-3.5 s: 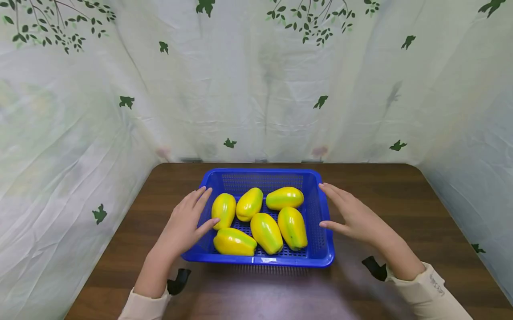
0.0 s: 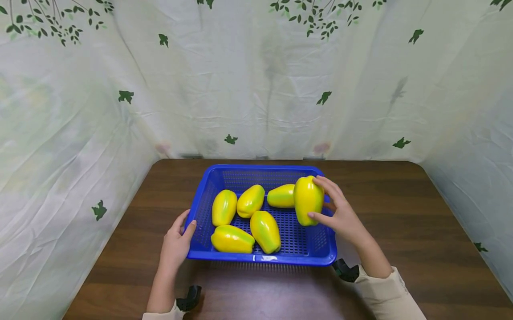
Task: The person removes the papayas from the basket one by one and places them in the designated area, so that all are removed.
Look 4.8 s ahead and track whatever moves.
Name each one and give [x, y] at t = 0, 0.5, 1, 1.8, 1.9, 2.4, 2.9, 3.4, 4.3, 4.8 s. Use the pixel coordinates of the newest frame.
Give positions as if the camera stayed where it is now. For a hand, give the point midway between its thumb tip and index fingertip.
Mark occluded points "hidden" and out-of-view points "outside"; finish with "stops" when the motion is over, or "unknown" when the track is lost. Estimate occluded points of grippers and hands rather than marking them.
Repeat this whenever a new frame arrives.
yellow-green papaya: [309, 200] [341, 191] [343, 197] [340, 202] stops
right hand: [304, 196] [337, 186] [336, 190] [331, 193] [331, 194] [335, 188] [337, 172] [308, 163] [272, 178] [272, 186]

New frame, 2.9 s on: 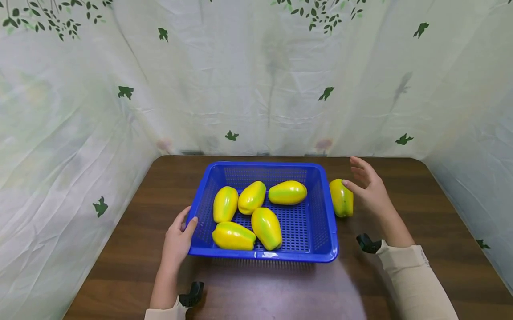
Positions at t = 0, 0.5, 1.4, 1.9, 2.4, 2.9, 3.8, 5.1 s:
yellow-green papaya: [287, 193] [287, 193] [287, 193] [286, 192] [284, 192] [284, 193] [279, 183] [331, 164]
right hand: [339, 169] [310, 160] [273, 175] [273, 183] [276, 188] [277, 189] [274, 180] [329, 166]

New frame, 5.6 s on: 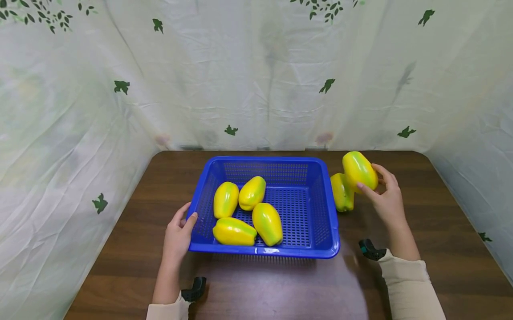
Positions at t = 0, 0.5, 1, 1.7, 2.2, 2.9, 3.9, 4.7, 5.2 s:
yellow-green papaya: [360, 172] [369, 185] [367, 195] stops
right hand: [357, 174] [367, 187] [365, 195] [365, 193] [367, 190] [363, 173] [301, 157] [263, 184] [256, 205]

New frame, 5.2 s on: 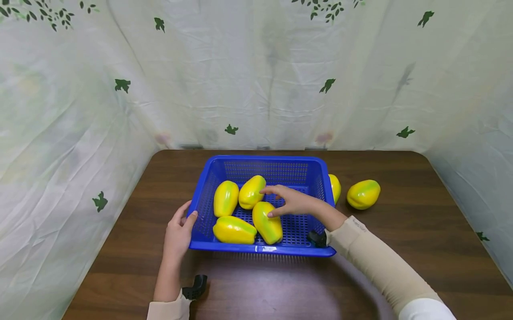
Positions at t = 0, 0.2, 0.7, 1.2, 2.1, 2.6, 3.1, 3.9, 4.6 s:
yellow-green papaya: [267, 223] [267, 223] [271, 226] [271, 220] [276, 193] [277, 186] [297, 176] [352, 175] [386, 191]
right hand: [256, 204] [256, 212] [256, 219] [258, 212] [269, 186] [271, 180] [293, 171] [350, 171] [384, 184]

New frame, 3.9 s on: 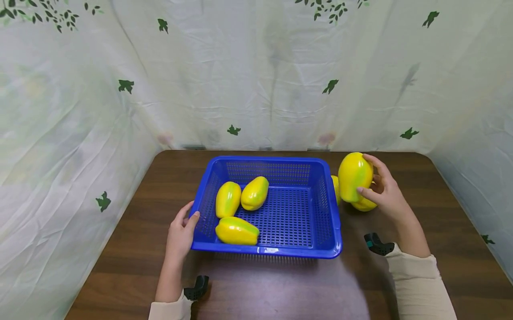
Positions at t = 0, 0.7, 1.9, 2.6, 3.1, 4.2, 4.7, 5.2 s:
yellow-green papaya: [355, 177] [389, 193] [389, 204] [390, 205] [397, 209] stops
right hand: [354, 172] [387, 185] [389, 195] [387, 193] [387, 187] [335, 159] [285, 160] [257, 170]

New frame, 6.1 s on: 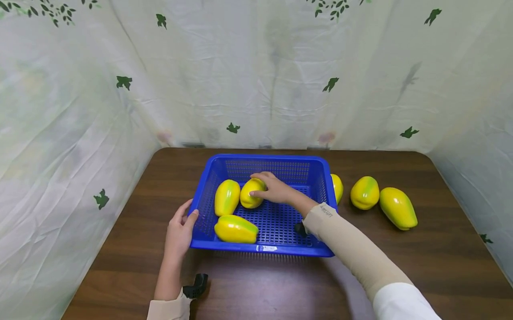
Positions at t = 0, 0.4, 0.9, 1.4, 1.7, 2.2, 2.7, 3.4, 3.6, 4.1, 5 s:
yellow-green papaya: [253, 192] [256, 197] [256, 198] [256, 187] [257, 179] [268, 168] [294, 159] [336, 176] [345, 187] [357, 208] [345, 229]
right hand: [243, 184] [242, 192] [242, 193] [245, 181] [248, 173] [262, 163] [291, 155] [335, 172] [344, 182] [354, 204] [340, 224]

